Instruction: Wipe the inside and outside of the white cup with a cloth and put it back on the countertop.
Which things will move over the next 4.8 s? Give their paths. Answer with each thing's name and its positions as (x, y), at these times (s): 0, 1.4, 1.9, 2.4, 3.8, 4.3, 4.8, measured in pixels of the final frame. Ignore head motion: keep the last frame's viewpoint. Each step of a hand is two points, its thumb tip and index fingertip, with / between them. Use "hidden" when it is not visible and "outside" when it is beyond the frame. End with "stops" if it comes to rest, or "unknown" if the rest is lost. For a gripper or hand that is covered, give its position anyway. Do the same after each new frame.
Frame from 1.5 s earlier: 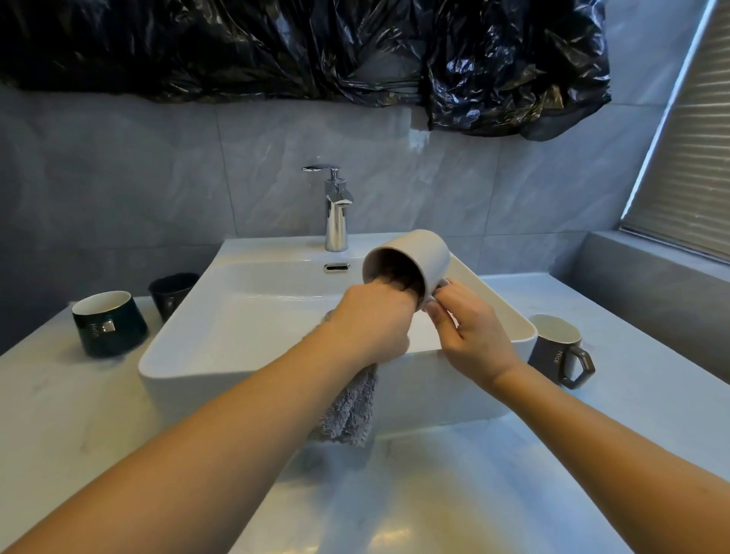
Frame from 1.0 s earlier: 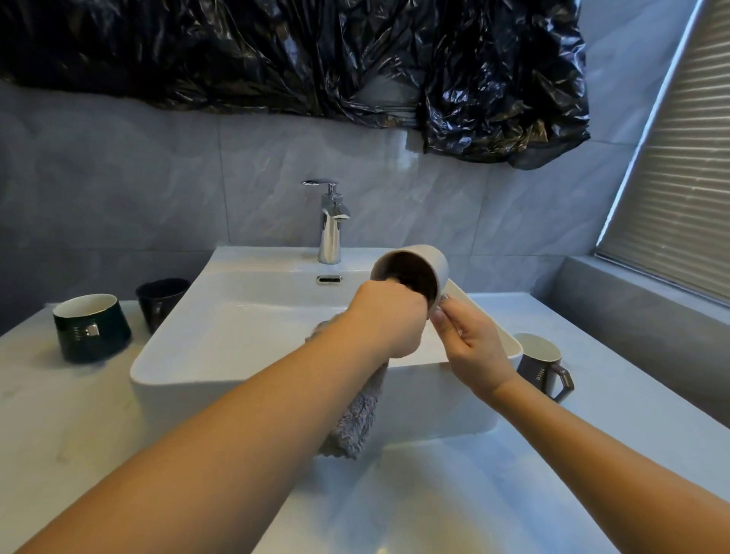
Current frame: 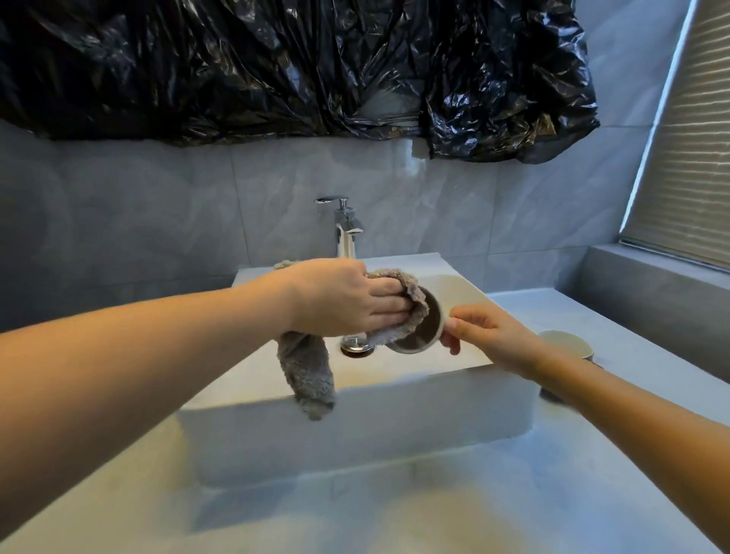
white cup: (416, 321) (427, 280) (429, 274) (430, 279) (408, 317) (396, 312) (401, 299)
grey cloth: (319, 348) (351, 388) (347, 374) (335, 299) (357, 393) (358, 408) (382, 423)
left hand: (366, 301)/(392, 306) (391, 311)/(410, 290) (391, 302)/(405, 287) (394, 301)/(417, 277) (371, 322)/(383, 262) (412, 340)/(383, 262) (401, 321)/(390, 267)
right hand: (442, 318)/(446, 345) (451, 276)/(469, 298) (451, 277)/(467, 295) (450, 284)/(471, 303) (439, 293)/(420, 301) (400, 293)/(391, 303) (406, 272)/(396, 290)

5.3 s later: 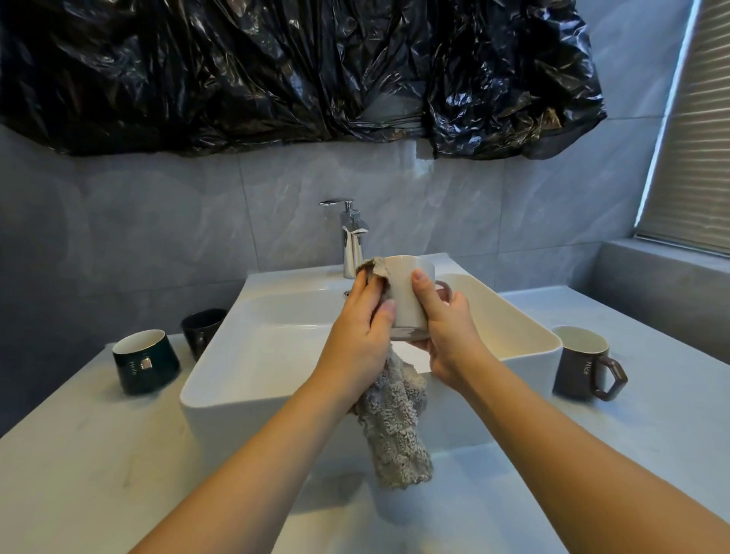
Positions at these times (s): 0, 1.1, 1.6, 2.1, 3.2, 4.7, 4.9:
white cup: (407, 297) (399, 314) (401, 310) (412, 308) (410, 304) (408, 296) (408, 292)
left hand: (394, 299)/(393, 260) (399, 323)/(374, 282) (401, 329)/(377, 275) (401, 332)/(402, 286) (400, 378)/(416, 345) (398, 309)/(396, 286) (400, 320)/(394, 281)
right hand: (411, 269)/(418, 287) (420, 339)/(436, 340) (420, 330)/(448, 332) (421, 337)/(441, 336) (431, 340)/(436, 338) (401, 286)/(401, 289) (407, 278)/(405, 291)

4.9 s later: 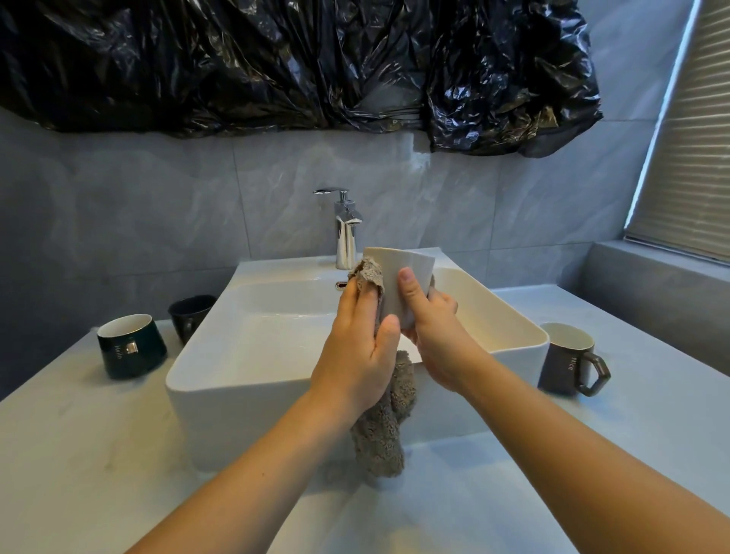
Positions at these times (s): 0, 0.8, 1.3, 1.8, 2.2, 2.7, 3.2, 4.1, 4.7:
white cup: (399, 283) (427, 274) (419, 269) (418, 281) (414, 292) (428, 299) (427, 292) (394, 284) (435, 299)
grey cloth: (383, 409) (378, 411) (382, 405) (387, 399) (392, 403) (383, 395) (396, 398) (399, 401) (398, 416)
left hand: (390, 310)/(386, 271) (401, 309)/(416, 268) (420, 315)/(436, 294) (404, 277)/(393, 251) (395, 297)/(390, 262) (421, 278)/(408, 246) (413, 289)/(409, 268) (409, 317)/(383, 277) (432, 340)/(402, 289)
right hand: (399, 268)/(397, 282) (422, 265)/(416, 272) (451, 258)/(399, 278) (439, 255)/(420, 272) (439, 269)/(431, 269) (437, 257)/(430, 275) (448, 259)/(445, 275) (405, 257)/(410, 261) (430, 269)/(435, 273)

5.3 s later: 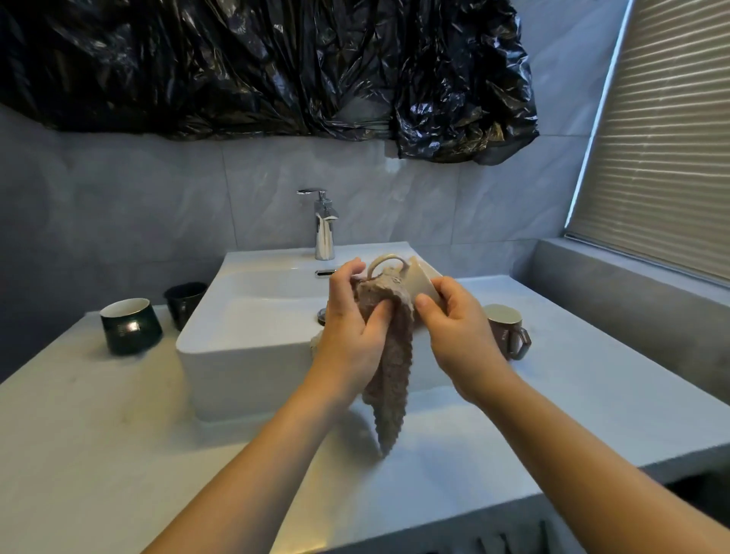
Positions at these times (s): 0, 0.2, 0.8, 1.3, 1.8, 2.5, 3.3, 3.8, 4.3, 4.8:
white cup: (415, 286) (426, 336) (404, 353) (414, 344) (426, 367) (419, 359) (428, 350) (436, 376) (440, 378) (427, 371)
grey cloth: (388, 354) (398, 385) (375, 467) (387, 452) (353, 456) (380, 485) (386, 490) (394, 499) (390, 464) (388, 477)
left hand: (386, 299)/(370, 262) (387, 338)/(395, 317) (391, 357)/(382, 346) (402, 353)/(388, 317) (422, 325)/(407, 335) (413, 386)/(401, 379) (422, 406)/(410, 407) (438, 411)/(422, 422) (379, 371)/(409, 355) (413, 342)/(426, 334)
right hand: (420, 296)/(411, 298) (429, 353)/(418, 348) (408, 382)/(394, 380) (425, 373)/(411, 367) (433, 387)/(420, 378) (457, 348)/(435, 368) (448, 354)/(444, 366) (453, 373)/(456, 375) (463, 372)/(468, 379) (438, 350)/(415, 363)

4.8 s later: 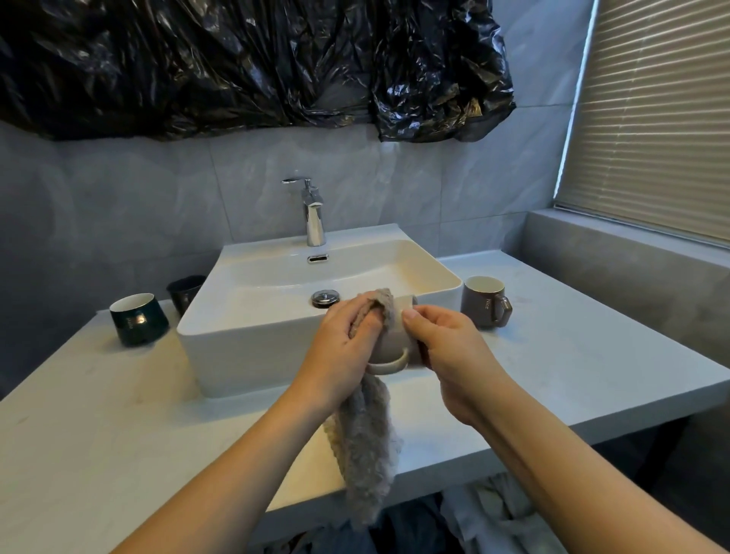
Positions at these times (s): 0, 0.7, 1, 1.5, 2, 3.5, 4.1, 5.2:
white cup: (395, 331) (397, 319) (390, 314) (401, 312) (404, 296) (287, 341) (428, 335) (548, 303)
grey cloth: (363, 423) (378, 417) (363, 403) (371, 387) (369, 399) (248, 442) (220, 420) (220, 420)
left hand: (381, 306)/(394, 299) (384, 285)/(401, 283) (371, 268)/(386, 294) (383, 271)/(387, 298) (356, 295)/(367, 292) (244, 392)/(254, 388) (411, 352)/(417, 320) (547, 317)/(547, 299)
right hand: (404, 311)/(384, 325) (407, 320)/(387, 324) (390, 319)/(382, 319) (403, 302)/(389, 298) (425, 273)/(414, 269) (286, 340)/(298, 347) (435, 350)/(427, 352) (557, 306)/(550, 303)

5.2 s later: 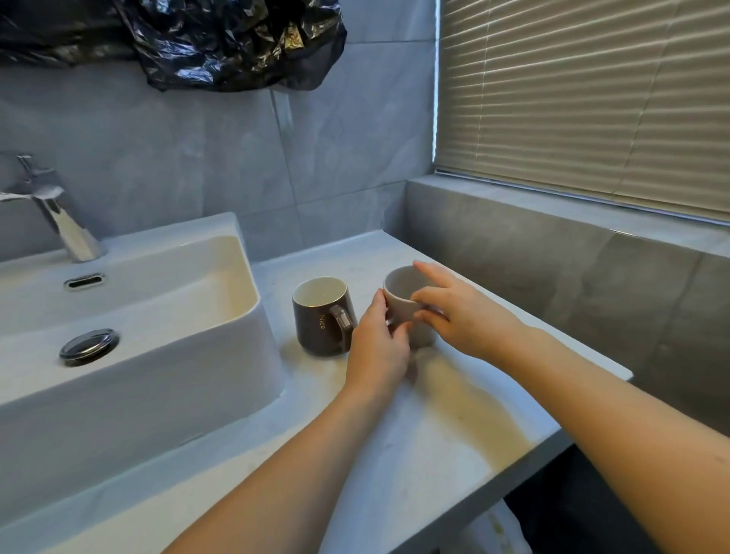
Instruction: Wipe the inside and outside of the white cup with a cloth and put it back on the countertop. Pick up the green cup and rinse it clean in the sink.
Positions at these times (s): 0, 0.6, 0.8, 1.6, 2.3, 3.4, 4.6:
dark green cup: outside outside outside outside outside outside (28, 241)
left hand: (405, 327)/(405, 301) (404, 330)/(401, 307) (325, 327)/(332, 299) outside outside outside outside
right hand: (416, 310)/(410, 305) (418, 282)/(412, 250) (363, 265)/(363, 226) outside outside outside (63, 230)/(52, 241)

